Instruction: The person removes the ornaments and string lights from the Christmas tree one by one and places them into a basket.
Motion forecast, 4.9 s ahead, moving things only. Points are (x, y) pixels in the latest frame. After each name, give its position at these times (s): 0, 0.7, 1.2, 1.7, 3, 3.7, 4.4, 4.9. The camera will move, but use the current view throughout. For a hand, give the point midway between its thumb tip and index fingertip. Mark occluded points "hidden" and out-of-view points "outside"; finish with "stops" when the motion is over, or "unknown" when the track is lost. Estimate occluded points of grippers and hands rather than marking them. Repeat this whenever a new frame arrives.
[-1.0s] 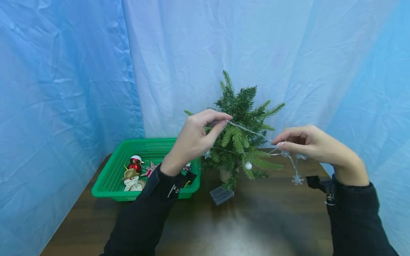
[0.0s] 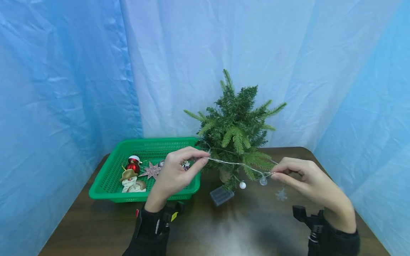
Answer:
string lights with battery box: (242, 165) (243, 159) (245, 159) (246, 161) (247, 160) (247, 157) (247, 158) (239, 156)
left hand: (207, 159) (213, 160) (213, 157) (212, 160) (215, 158) (213, 155) (210, 154) (203, 148)
right hand: (271, 178) (269, 168) (278, 163) (275, 163) (274, 156) (278, 149) (278, 150) (272, 153)

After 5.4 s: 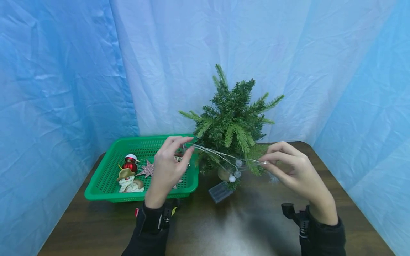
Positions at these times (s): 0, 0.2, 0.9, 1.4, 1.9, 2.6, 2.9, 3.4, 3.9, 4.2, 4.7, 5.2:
string lights with battery box: (227, 157) (223, 158) (220, 167) (235, 178) (231, 169) (228, 168) (222, 163) (205, 161) (188, 152) (181, 146) (171, 142) (162, 132)
left hand: (192, 144) (191, 146) (197, 155) (226, 174) (226, 171) (219, 164) (214, 158) (198, 149) (182, 139) (177, 133) (169, 128) (150, 113)
right hand: (259, 164) (254, 169) (239, 174) (237, 171) (237, 169) (233, 172) (231, 174) (233, 173) (249, 164) (260, 157) (274, 149) (276, 148)

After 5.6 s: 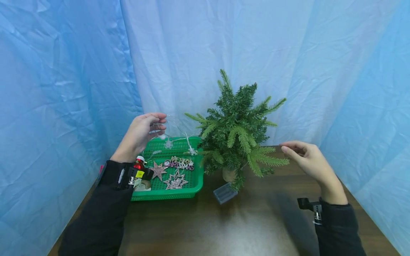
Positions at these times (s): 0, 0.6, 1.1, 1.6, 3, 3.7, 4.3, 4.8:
string lights with battery box: (168, 139) (173, 129) (190, 147) (195, 144) (193, 141) (195, 138) (193, 142) (193, 149)
left hand: (162, 116) (171, 114) (193, 137) (200, 137) (198, 132) (197, 132) (191, 135) (191, 144)
right hand: (278, 148) (277, 147) (271, 141) (262, 138) (263, 143) (251, 153) stops

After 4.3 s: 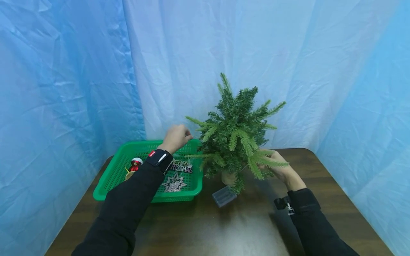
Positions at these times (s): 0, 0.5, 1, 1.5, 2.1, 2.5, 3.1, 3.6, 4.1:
string lights with battery box: (192, 144) (193, 151) (191, 157) (188, 156) (183, 149) (183, 143) (192, 131) (198, 121) (270, 139)
left hand: (191, 138) (191, 146) (193, 154) (189, 154) (184, 138) (187, 128) (186, 118) (191, 111) (196, 108)
right hand: (251, 153) (253, 156) (252, 159) (253, 159) (258, 150) (261, 143) (261, 135) (262, 131) (270, 125)

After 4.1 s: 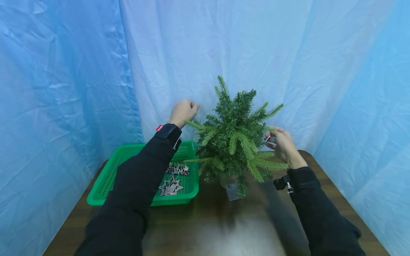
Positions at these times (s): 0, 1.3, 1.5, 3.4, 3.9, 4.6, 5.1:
string lights with battery box: (268, 141) (200, 120) (203, 114) (206, 118) (207, 118) (269, 122) hidden
left hand: (193, 111) (188, 108) (190, 105) (202, 106) (207, 118) (208, 105) unknown

